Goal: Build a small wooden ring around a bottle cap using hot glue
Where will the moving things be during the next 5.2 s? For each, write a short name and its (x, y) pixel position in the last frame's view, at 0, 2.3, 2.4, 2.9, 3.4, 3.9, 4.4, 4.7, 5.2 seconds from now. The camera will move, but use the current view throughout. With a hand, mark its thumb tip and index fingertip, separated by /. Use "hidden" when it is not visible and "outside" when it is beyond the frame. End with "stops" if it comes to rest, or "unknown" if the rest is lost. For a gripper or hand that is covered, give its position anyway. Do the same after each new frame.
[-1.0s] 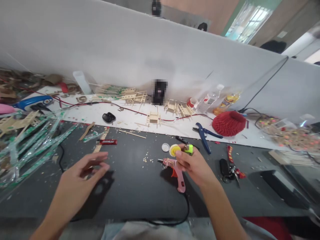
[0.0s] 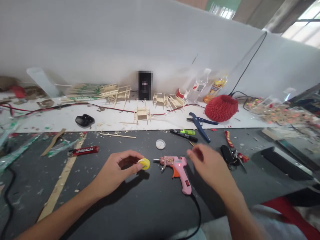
yellow bottle cap: (144, 163) (152, 189) (151, 189) (151, 188) (150, 190) (135, 210) (116, 196) (117, 193) (125, 186)
pink hot glue gun: (178, 168) (198, 215) (197, 214) (199, 205) (201, 197) (188, 165) (184, 161) stops
left hand: (144, 163)/(143, 161) (151, 186)/(153, 187) (152, 186)/(153, 187) (151, 188)/(153, 187) (147, 188)/(149, 191) (131, 206)/(132, 209) (122, 188)/(111, 195) (118, 188)/(114, 192) (129, 183)/(123, 187)
right hand: (187, 151)/(190, 153) (182, 209)/(185, 226) (183, 208)/(184, 223) unknown

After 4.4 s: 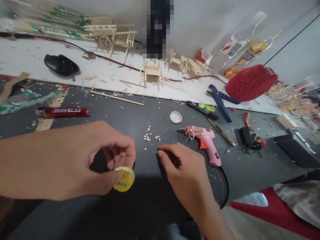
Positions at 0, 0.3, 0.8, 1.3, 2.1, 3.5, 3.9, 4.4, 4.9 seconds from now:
yellow bottle cap: (123, 179) (124, 173) (135, 163) (144, 162) (144, 162) (150, 155) (154, 154) (151, 162) (147, 162)
tiny wooden piece: hidden (145, 149) (152, 154) (149, 160) (147, 162) hidden hidden hidden hidden
left hand: (132, 167)/(115, 176) (125, 166)/(118, 172) (141, 160)/(132, 165) (142, 162)/(138, 165) (141, 163)/(139, 165) (147, 154)/(149, 157) (153, 156)/(155, 146) (152, 162)/(158, 146) (147, 161)/(161, 146)
right hand: (163, 152)/(156, 155) (149, 150)/(145, 151) (148, 158)/(148, 160) (142, 170)/(148, 161) (140, 174)/(146, 162) (152, 162)/(150, 155) (162, 162)/(156, 151) (157, 161)/(151, 159) (156, 163)/(150, 167)

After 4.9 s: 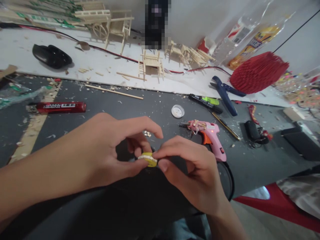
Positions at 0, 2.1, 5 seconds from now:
yellow bottle cap: (148, 159) (139, 123) (167, 167)
left hand: (147, 158)/(163, 142) (141, 124)/(139, 105) (161, 164)/(165, 168)
right hand: (157, 160)/(151, 165) (221, 122)/(217, 116) unknown

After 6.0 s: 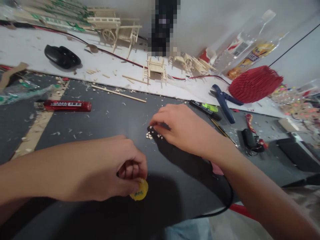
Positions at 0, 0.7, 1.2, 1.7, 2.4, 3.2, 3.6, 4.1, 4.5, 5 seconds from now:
yellow bottle cap: (139, 189) (138, 189) (156, 168) (163, 168) (160, 166) (160, 166) (161, 164) (160, 161) (160, 162) (163, 162)
pink hot glue gun: (216, 167) (216, 167) (216, 167) (216, 167) (216, 167) (216, 167) (216, 167) (216, 167) (216, 167) (206, 145)
tiny wooden piece: hidden hidden (179, 162) (176, 168) (166, 165) hidden hidden hidden hidden hidden
left hand: (137, 181)/(129, 192) (132, 179)/(134, 198) (159, 169)/(156, 172) (164, 169)/(162, 172) (161, 169)/(163, 171) (165, 163)/(163, 169) (165, 165)/(164, 165) (165, 165)/(164, 165) (165, 168)/(162, 167) (166, 160)/(165, 163)
right hand: (158, 125)/(152, 130) (156, 128)/(159, 136) (170, 165)/(180, 168) (164, 183)/(177, 170) (158, 172)/(165, 165) (181, 153)/(185, 169) (176, 168)/(171, 169) (171, 168)/(165, 168) (170, 168)/(161, 168) (209, 151)/(213, 154)

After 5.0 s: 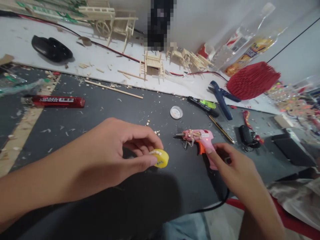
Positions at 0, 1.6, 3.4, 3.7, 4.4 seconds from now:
yellow bottle cap: (159, 159) (160, 170) (159, 171) (155, 178) (141, 198)
pink hot glue gun: (203, 141) (211, 175) hidden hidden (210, 136)
left hand: (162, 156)/(161, 159) (164, 167)/(162, 172) (160, 165)/(162, 171) unknown
right hand: (206, 147)/(210, 150) (202, 186)/(199, 206) unknown

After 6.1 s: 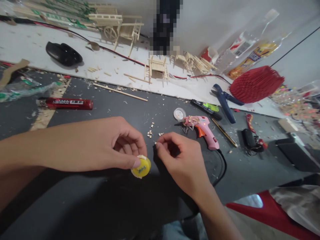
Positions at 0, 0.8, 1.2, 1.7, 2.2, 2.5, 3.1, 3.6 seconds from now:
yellow bottle cap: (141, 167) (157, 168) stops
tiny wooden piece: (155, 143) (160, 161) (160, 162) (160, 161) (160, 161) (160, 161) (161, 163) (160, 163)
left hand: (147, 166)/(141, 170) (159, 170)/(156, 169) (159, 168)/(155, 169) (161, 171)/(155, 169) (161, 172)/(156, 169) (161, 171)/(155, 169) (159, 167)/(153, 169) (160, 166)/(153, 170)
right hand: (160, 145)/(157, 150) (160, 161)/(159, 166) (159, 163)/(159, 167) (159, 162)/(159, 167) (160, 162)/(159, 167) (159, 161)/(158, 167) (161, 163)/(160, 168) (160, 164)/(159, 170)

